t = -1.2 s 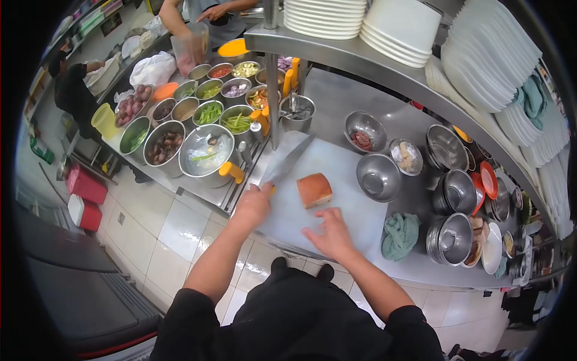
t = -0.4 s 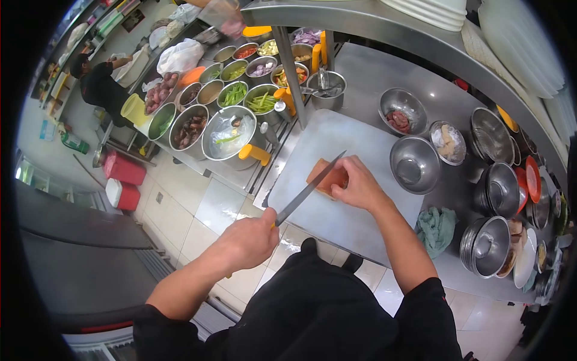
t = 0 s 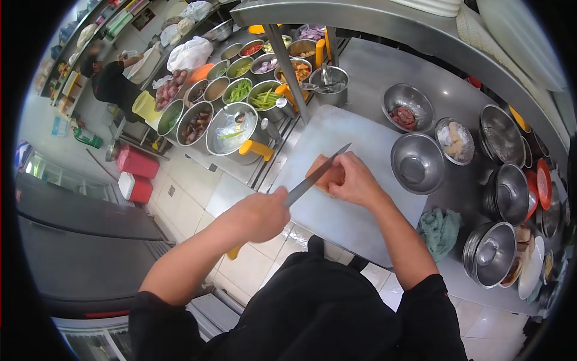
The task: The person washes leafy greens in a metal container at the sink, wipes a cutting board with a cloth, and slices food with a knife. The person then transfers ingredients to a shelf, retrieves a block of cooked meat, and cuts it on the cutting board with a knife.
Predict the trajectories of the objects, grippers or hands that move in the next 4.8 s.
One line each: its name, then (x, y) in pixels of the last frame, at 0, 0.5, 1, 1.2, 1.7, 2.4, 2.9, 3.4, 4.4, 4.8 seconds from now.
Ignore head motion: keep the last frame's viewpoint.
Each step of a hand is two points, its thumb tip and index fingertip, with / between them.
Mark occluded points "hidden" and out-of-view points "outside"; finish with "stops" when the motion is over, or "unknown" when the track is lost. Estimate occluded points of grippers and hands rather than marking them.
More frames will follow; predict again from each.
long knife with yellow handle: (296, 194) (300, 202) (302, 191) (300, 203) (303, 203) (320, 193) (321, 198) (278, 234) (286, 197) (303, 192)
left hand: (285, 208)/(276, 203) (285, 223)/(277, 218) (289, 215)/(277, 211) (285, 225)/(272, 222) (293, 219)/(283, 216) (311, 212)/(300, 208) (310, 222)/(300, 221) (255, 264)/(247, 260) (275, 213)/(269, 209) (296, 211)/(287, 208)
right hand: (334, 184)/(337, 164) (334, 183)/(338, 165) (337, 182)/(344, 163) (339, 185)/(344, 169) (337, 186)/(343, 170) (338, 187)/(344, 172) (337, 186)/(343, 171) (340, 186)/(344, 171) (321, 173)/(327, 162) (321, 174)/(326, 163)

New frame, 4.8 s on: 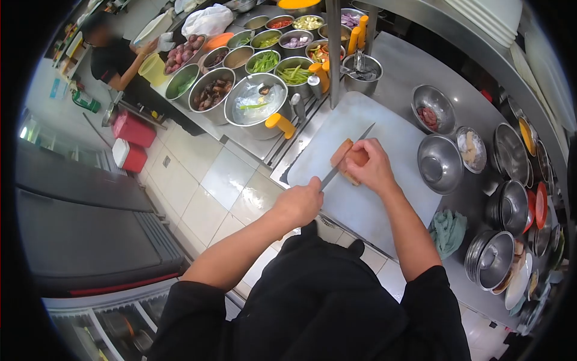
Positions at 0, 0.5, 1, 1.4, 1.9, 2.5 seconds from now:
long knife with yellow handle: (330, 176) (310, 189) (324, 193) (331, 190) (311, 212) (304, 200)
left hand: (321, 195)/(311, 191) (296, 213)/(286, 209) (307, 217)/(296, 213) (320, 212)/(310, 207) (295, 237)/(283, 233) (290, 225)/(278, 222)
right hand: (351, 160)/(357, 150) (357, 160)/(365, 150) (361, 167)/(369, 156) (360, 167)/(368, 157) (359, 167)/(366, 156) (349, 165)/(358, 154)

